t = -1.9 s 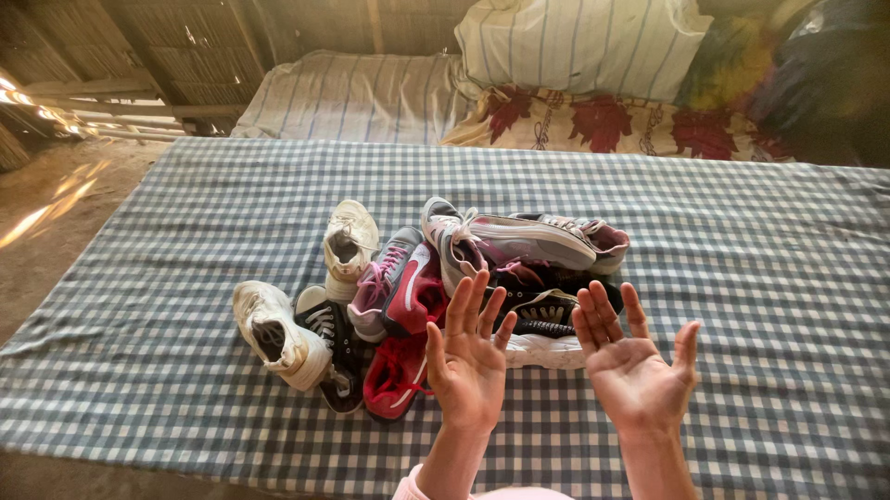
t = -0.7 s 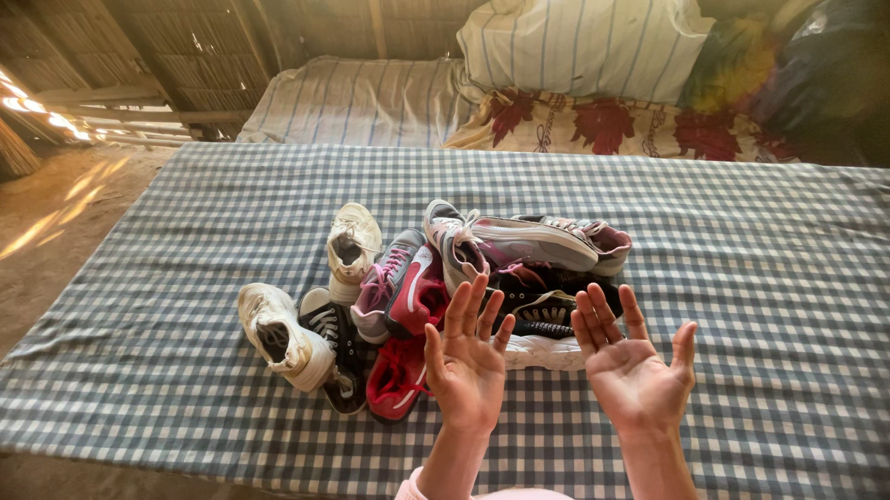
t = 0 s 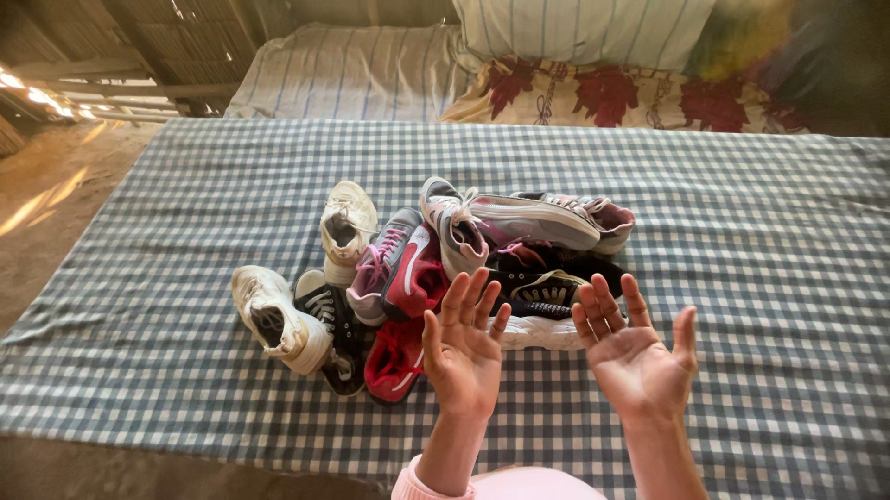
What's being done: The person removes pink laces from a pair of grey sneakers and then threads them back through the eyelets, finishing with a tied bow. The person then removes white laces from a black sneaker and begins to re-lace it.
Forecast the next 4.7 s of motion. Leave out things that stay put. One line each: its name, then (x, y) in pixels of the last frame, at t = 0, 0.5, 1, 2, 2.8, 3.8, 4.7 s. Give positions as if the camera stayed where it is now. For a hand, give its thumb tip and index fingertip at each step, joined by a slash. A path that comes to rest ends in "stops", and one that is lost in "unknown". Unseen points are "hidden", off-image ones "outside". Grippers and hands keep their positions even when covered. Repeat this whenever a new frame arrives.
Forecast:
grey sneaker with pink laces: (534, 221) (534, 221) (536, 221) (575, 233) (511, 286) stops
pink shoelace: (516, 250) (516, 250) (516, 250) (565, 260) (494, 285) stops
grey sneaker with pink laces: (382, 264) (382, 264) (382, 264) (382, 264) (391, 270) (382, 223) (404, 223)
red sneaker: (414, 274) (414, 274) (414, 274) (414, 274) (427, 289) (431, 236) (447, 232)
red sneaker: (395, 358) (395, 358) (395, 358) (395, 358) (395, 358) (395, 358) (408, 339)
grey, pink and black sneaker with white laces: (453, 226) (453, 226) (459, 218) (470, 239) stops
black knit sneaker with pink lining: (591, 265) (591, 265) (591, 265) (591, 265) (591, 265) (590, 325) (637, 269)
left hand: (426, 315)/(461, 279) (460, 266)/(442, 249) (479, 251)/(462, 245) (535, 288)/(527, 249) (418, 312)/(382, 302) (429, 288)/(396, 240) (388, 345)/(358, 335)
right hand: (694, 308)/(626, 283) (626, 277)/(614, 266) (566, 245)/(575, 209) (606, 220)/(601, 216) (550, 335)/(555, 301) (566, 326)/(577, 309) (653, 291)/(673, 271)

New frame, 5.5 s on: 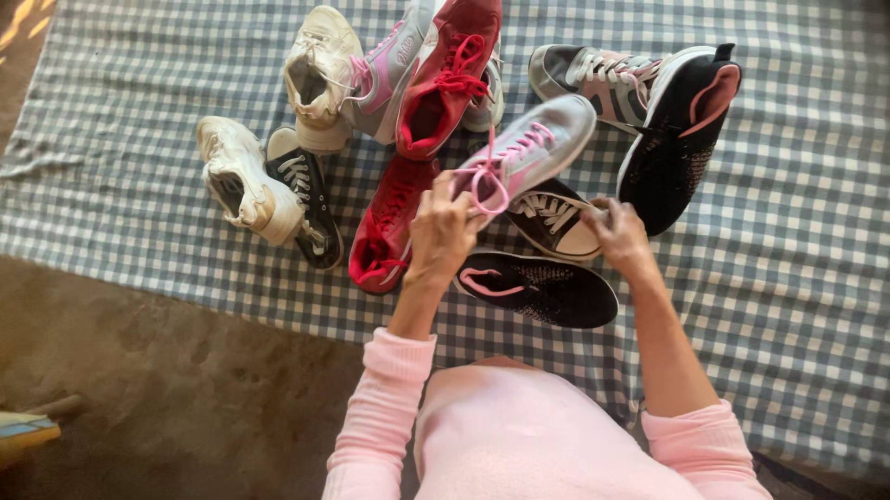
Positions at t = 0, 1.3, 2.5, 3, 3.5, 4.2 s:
grey sneaker with pink laces: (526, 156) (323, 180) (610, 236) (663, 301) stops
pink shoelace: (503, 162) (291, 212) (573, 249) (645, 304) (639, 297) (665, 309)
black knit sneaker with pink lining: (537, 289) (472, 312) (441, 243) stops
black canvas sneaker with white laces: (552, 218) (480, 214) stops
left hand: (488, 217)/(475, 199) (340, 277)/(317, 269) (578, 322)/(559, 292) (620, 345)/(607, 328) (609, 309)/(616, 292) (642, 322)/(636, 312)
right hand: (585, 215)/(595, 205) (500, 299)/(505, 272) (674, 225)/(675, 194) (672, 306)/(678, 285) (646, 291)/(642, 284) (733, 323)/(753, 309)

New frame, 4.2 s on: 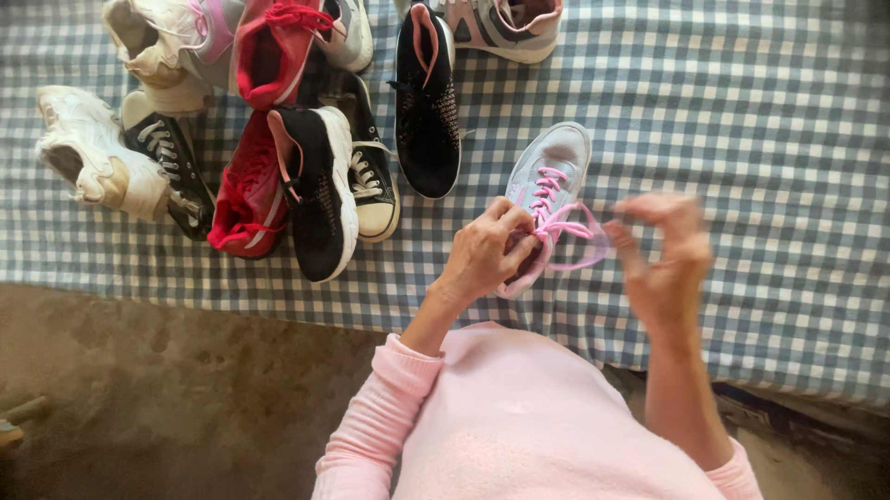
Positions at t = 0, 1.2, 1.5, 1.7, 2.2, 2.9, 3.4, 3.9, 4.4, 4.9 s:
grey sneaker with pink laces: (542, 206) (522, 216) (522, 216) (522, 216) (533, 216) (535, 210) (528, 213) (531, 217) (539, 231) (550, 233)
pink shoelace: (555, 219) (526, 227) (527, 224) (530, 225) (531, 220) (534, 213) (524, 216) (535, 211) (552, 221) (563, 231)
left hand: (537, 239)/(532, 229) (410, 175)/(385, 169) (439, 213)/(365, 172) (518, 258)/(510, 217) (500, 241)/(494, 218) (497, 263)/(502, 260) (466, 286)/(413, 207) (514, 247)/(512, 238) (535, 249)/(529, 242) (528, 249)/(524, 246)
right hand: (609, 218)/(627, 199) (632, 245)/(596, 246) (674, 196)/(711, 178) (554, 246)/(550, 231) (530, 263)/(530, 245) (691, 194)/(736, 166) (530, 226)/(522, 209) (541, 242)/(545, 231) (548, 250)/(556, 242) (578, 235)/(570, 242)

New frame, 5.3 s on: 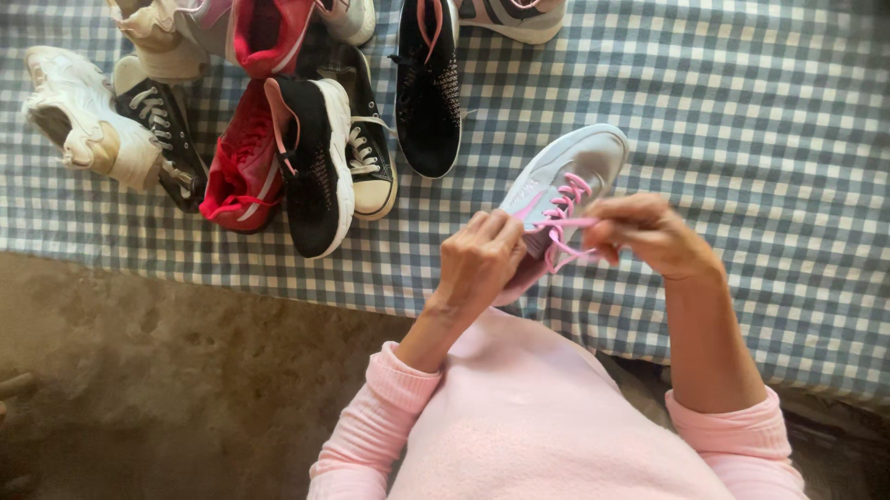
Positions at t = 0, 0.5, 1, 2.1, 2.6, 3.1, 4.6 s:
grey sneaker with pink laces: (553, 211) (524, 217) (504, 216) (511, 232) (519, 225) (512, 238) (511, 234)
pink shoelace: (563, 217) (538, 220) (521, 213) (519, 221) (530, 221) (530, 222) (518, 224)
left hand: (519, 237)/(515, 235) (494, 240)/(493, 238) (503, 234)/(508, 204) (506, 238)/(521, 201) (521, 241)/(528, 209) (558, 241)/(546, 255) (517, 263)/(504, 237)
right hand: (593, 226)/(577, 232) (703, 216)/(691, 209) (584, 234)/(589, 229) (521, 225)/(520, 234) (549, 193)/(557, 176) (548, 207)/(557, 181) (554, 246)/(556, 240)

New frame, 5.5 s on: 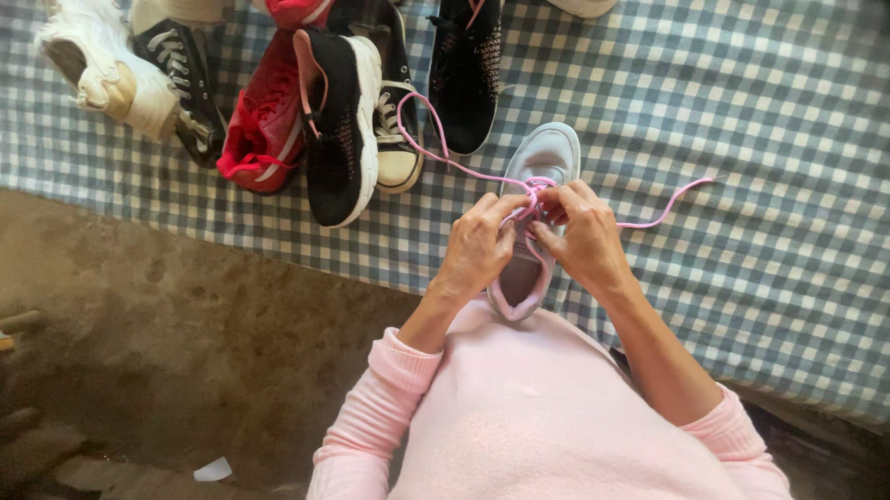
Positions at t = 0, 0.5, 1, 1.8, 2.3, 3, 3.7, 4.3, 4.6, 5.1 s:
grey sneaker with pink laces: (531, 219) (532, 219) (534, 212) (539, 213) (544, 198) (536, 200) (537, 199) (524, 203) stops
pink shoelace: (534, 200) (533, 202) (541, 191) (543, 207) (560, 192) (556, 190) (552, 183) (534, 185) (544, 192) (529, 196)
left hand: (512, 221)/(526, 203) (463, 272)/(471, 267) (539, 232)/(521, 216) (500, 211)/(496, 209) (511, 216)/(513, 213) (521, 229)/(522, 217) (515, 218)/(516, 214) (513, 219)/(512, 199) (531, 223)/(550, 196) (477, 270)/(498, 256)
right hand: (529, 226)/(532, 199) (536, 223)/(531, 208) (547, 206)/(545, 198) (554, 193)/(549, 209) (583, 178)/(585, 212) (605, 147)/(634, 92) (671, 98)/(678, 92) (611, 174)/(644, 111) (559, 209)/(561, 198) (543, 218)/(566, 209)

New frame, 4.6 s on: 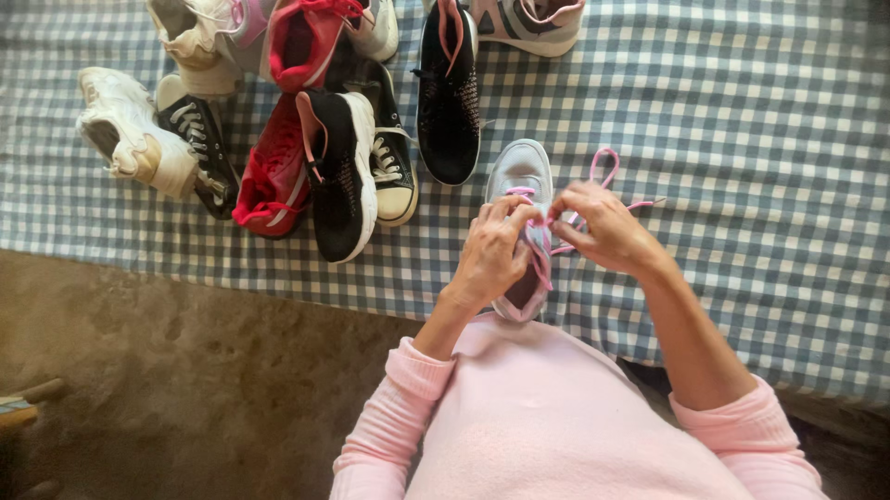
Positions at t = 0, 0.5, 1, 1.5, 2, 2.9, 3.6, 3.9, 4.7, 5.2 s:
grey sneaker with pink laces: (519, 229) (516, 228) (505, 232) (525, 235) (522, 224) (549, 211) (560, 213) (548, 212) (534, 213) (528, 216)
pink shoelace: (533, 215) (518, 218) (516, 224) (522, 227) (511, 236) (542, 186) (553, 187) (544, 190) (542, 191) (551, 192)
left hand: (523, 243)/(536, 217) (473, 286)/(492, 272) (506, 230)/(515, 214) (535, 241)/(510, 236) (540, 214)/(500, 237) (498, 113)/(506, 127) (566, 238)/(538, 203) (515, 214)/(510, 189) (551, 256)/(542, 257) (543, 194)/(541, 187)
right hand: (548, 230)/(550, 220) (534, 238)/(555, 230) (523, 265)/(531, 246) (560, 241)/(558, 231) (568, 232)/(563, 219) (592, 228)/(591, 217) (565, 197)/(567, 186) (549, 205)/(553, 193) (615, 156)/(602, 170) (773, 160)/(836, 111)

